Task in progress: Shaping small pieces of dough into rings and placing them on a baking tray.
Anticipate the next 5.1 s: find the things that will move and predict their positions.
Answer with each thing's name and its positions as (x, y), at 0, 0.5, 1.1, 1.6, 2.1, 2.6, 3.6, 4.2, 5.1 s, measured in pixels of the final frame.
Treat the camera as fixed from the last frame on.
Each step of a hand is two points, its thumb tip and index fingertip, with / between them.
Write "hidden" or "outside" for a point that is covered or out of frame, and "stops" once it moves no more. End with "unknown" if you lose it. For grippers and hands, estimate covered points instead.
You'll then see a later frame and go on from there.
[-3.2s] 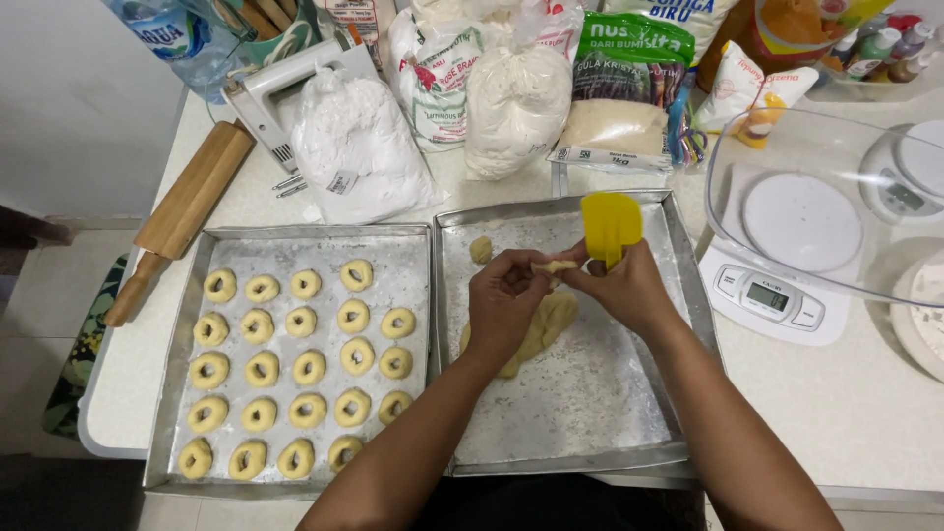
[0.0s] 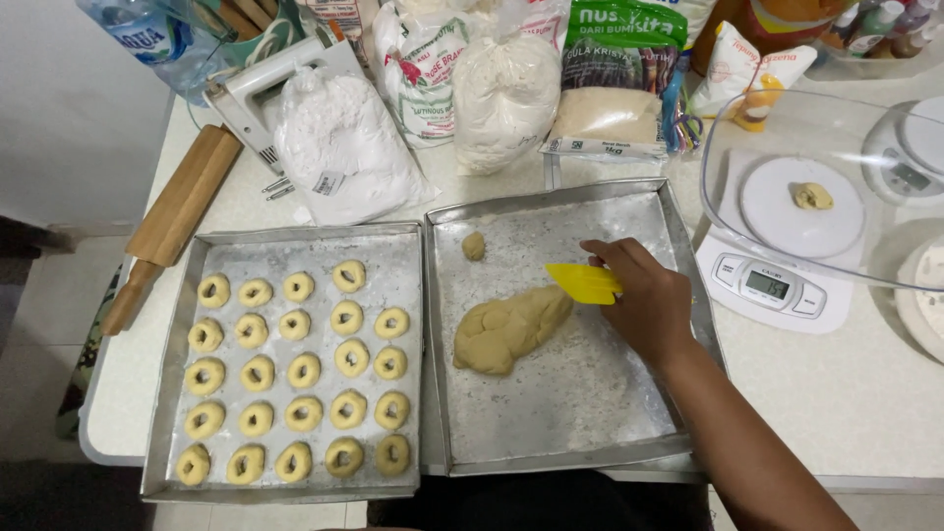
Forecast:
yellow plastic spatula: (590, 285) (594, 280) (825, 147) (594, 220) (625, 244) (615, 258) (661, 219) (840, 135) (578, 256)
small dough piece: (811, 196) (811, 196) (806, 196) (600, 244) hidden hidden (564, 253) (802, 194) (808, 193)
right hand: (594, 276)/(586, 244) (598, 269)/(590, 241) (790, 198)/(834, 184) (595, 258)/(599, 237) (644, 274)/(641, 251) (637, 294)/(629, 275) (642, 255)/(627, 247) (826, 193)/(828, 187) (587, 253)/(588, 227)

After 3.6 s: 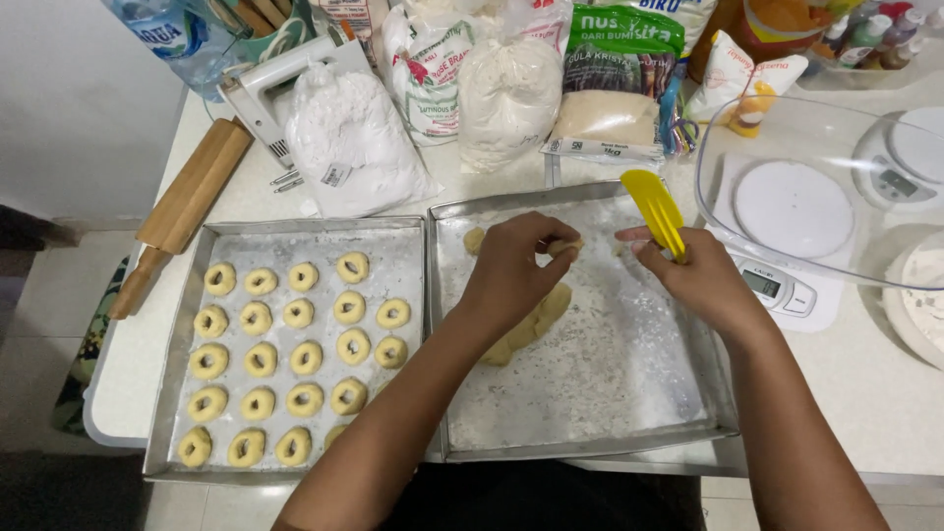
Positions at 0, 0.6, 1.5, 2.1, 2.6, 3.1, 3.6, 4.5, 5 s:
yellow plastic spatula: (658, 217) (831, 143) (578, 253) (579, 254) (607, 224) (603, 231) (585, 255) (565, 263) (852, 136)
small dough piece: (565, 246) (795, 199) stops
left hand: (572, 255)/(574, 239) (565, 302)/(566, 280) (564, 295)/(561, 284) (566, 288)/(559, 283) (565, 292)/(557, 287) (565, 273)/(560, 258) (559, 262)/(552, 260) (552, 266)/(550, 271) (560, 275)/(554, 279)
right hand: (640, 251)/(625, 244) (819, 198)/(821, 193) (586, 251)/(588, 225) (586, 253)/(584, 228) (620, 239)/(614, 212) (589, 240)/(583, 225) (557, 257)/(549, 251) (574, 267)/(578, 245) (828, 185)/(836, 179)

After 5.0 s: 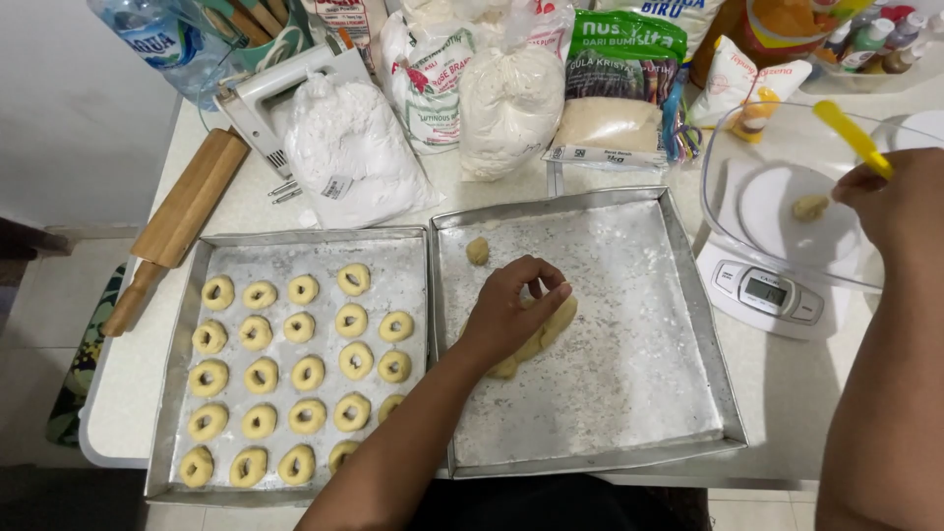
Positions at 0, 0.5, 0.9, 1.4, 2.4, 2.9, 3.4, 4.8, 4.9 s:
yellow plastic spatula: (857, 142) (806, 170) (611, 246) (580, 260) (806, 154) (797, 127) (603, 219) (611, 225) (622, 218)
small dough piece: (808, 208) (808, 208) (808, 208) (808, 208) hidden hidden (555, 258) (543, 256) (549, 253)
left hand: (566, 288)/(560, 292) (566, 289)/(560, 291) (562, 281)/(561, 289) (567, 306)/(543, 320) (548, 309)/(565, 304) (562, 276)/(559, 257) (548, 266)/(545, 254) (550, 267)/(536, 256) (562, 275)/(543, 249)
right hand: (832, 191)/(840, 185) (854, 209)/(825, 196) (619, 238)/(622, 213) (591, 250)/(586, 230) (793, 189)/(821, 185) (769, 168)/(789, 151) (559, 256)/(564, 249) (557, 252)/(555, 240) (559, 248)/(562, 239)

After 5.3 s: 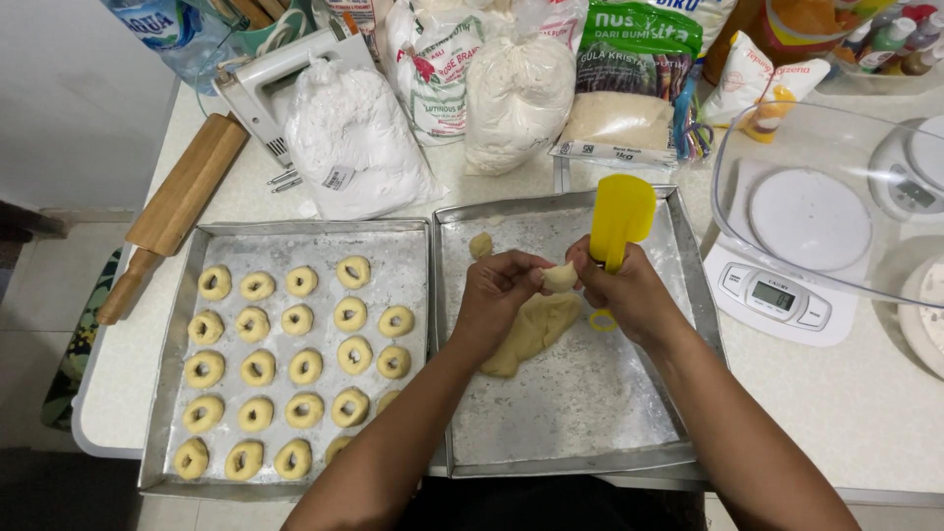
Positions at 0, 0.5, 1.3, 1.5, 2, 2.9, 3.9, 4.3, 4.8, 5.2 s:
yellow plastic spatula: (621, 223) (602, 252) (606, 251) (622, 232) (631, 225) (590, 254) (632, 236) (636, 242) (616, 264) (622, 253)
small dough piece: (559, 277) (552, 257) (526, 272) (541, 258) (550, 263) (541, 253) (543, 254) (537, 266) (538, 267) (546, 248)
left hand: (549, 270)/(554, 261) (546, 262)/(546, 229) (527, 260)/(522, 265) (535, 256)/(529, 250) (543, 259)/(537, 252) (540, 254)/(534, 248) (535, 249)/(534, 250) (529, 260)/(521, 257) (527, 254)/(530, 255) (528, 254)/(532, 233)
right hand: (572, 253)/(568, 263) (545, 277)/(556, 245) (540, 289)/(548, 270) (551, 261)/(555, 246) (556, 256)/(561, 247) (554, 260)/(555, 240) (564, 253)/(566, 225) (558, 259)/(566, 236) (548, 280)/(562, 248) (561, 268)/(569, 250)

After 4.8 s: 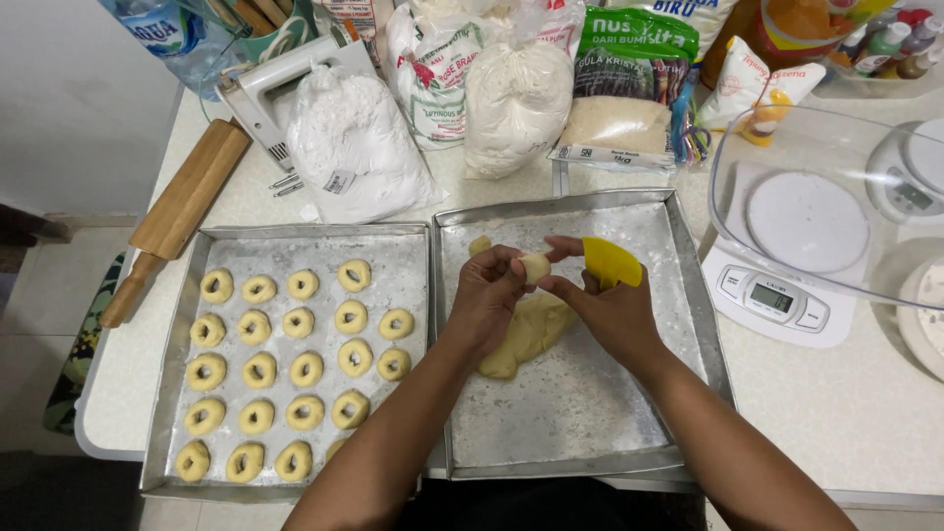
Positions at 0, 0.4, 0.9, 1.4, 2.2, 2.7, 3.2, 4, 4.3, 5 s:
yellow plastic spatula: (612, 265) (618, 255) (603, 268) (603, 265) (610, 254) (619, 244) (620, 241) (592, 257) (603, 258) (591, 268)
small dough piece: (534, 268) (542, 250) (534, 269) (540, 262) (544, 264) (549, 273) (552, 270) (540, 267) stops
left hand: (524, 257)/(527, 258) (525, 256)/(528, 236) (525, 256)/(532, 254) (533, 261)/(534, 245) (532, 257)/(530, 239) (536, 266)/(536, 258) (541, 268)/(541, 258) (530, 255)/(532, 251) (530, 259)/(530, 255) (525, 252)/(525, 255)
right hand: (544, 282)/(558, 250) (558, 270)/(566, 252) (539, 281)/(551, 270) (539, 270)/(552, 252) (553, 261)/(553, 250) (551, 260)/(555, 256) (558, 254)/(563, 259) (538, 275)/(549, 260) (542, 273)/(552, 255) (538, 279)/(547, 252)

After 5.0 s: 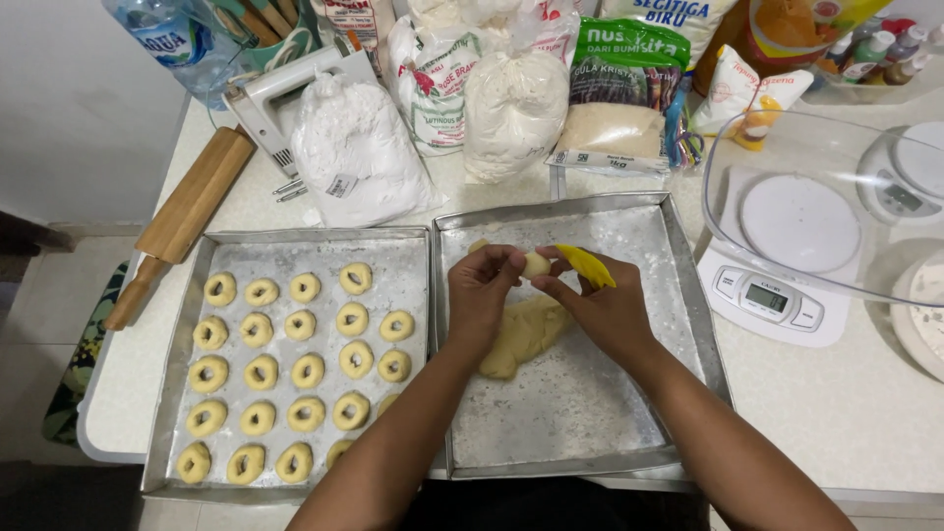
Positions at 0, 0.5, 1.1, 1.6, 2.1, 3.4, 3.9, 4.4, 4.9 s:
yellow plastic spatula: (587, 267) (566, 280) (614, 238) (605, 216) (515, 196) (578, 314) (560, 304) (549, 291) (599, 244)
small dough piece: (534, 265) (537, 261) (540, 255) (555, 250) (500, 240) (493, 254) stops
left hand: (523, 252)/(523, 255) (535, 263)/(524, 236) (541, 259)/(532, 238) (478, 238)/(484, 215) (482, 259)/(486, 247) (565, 321)/(552, 334) (559, 321)/(558, 322) stops
right hand: (536, 278)/(544, 252) (539, 273)/(532, 247) (559, 260)/(565, 247) (561, 254)/(566, 236) (502, 236)/(508, 226) (611, 361)/(597, 353) (598, 346)/(586, 329) (584, 333)/(577, 322) (600, 284)/(609, 282)

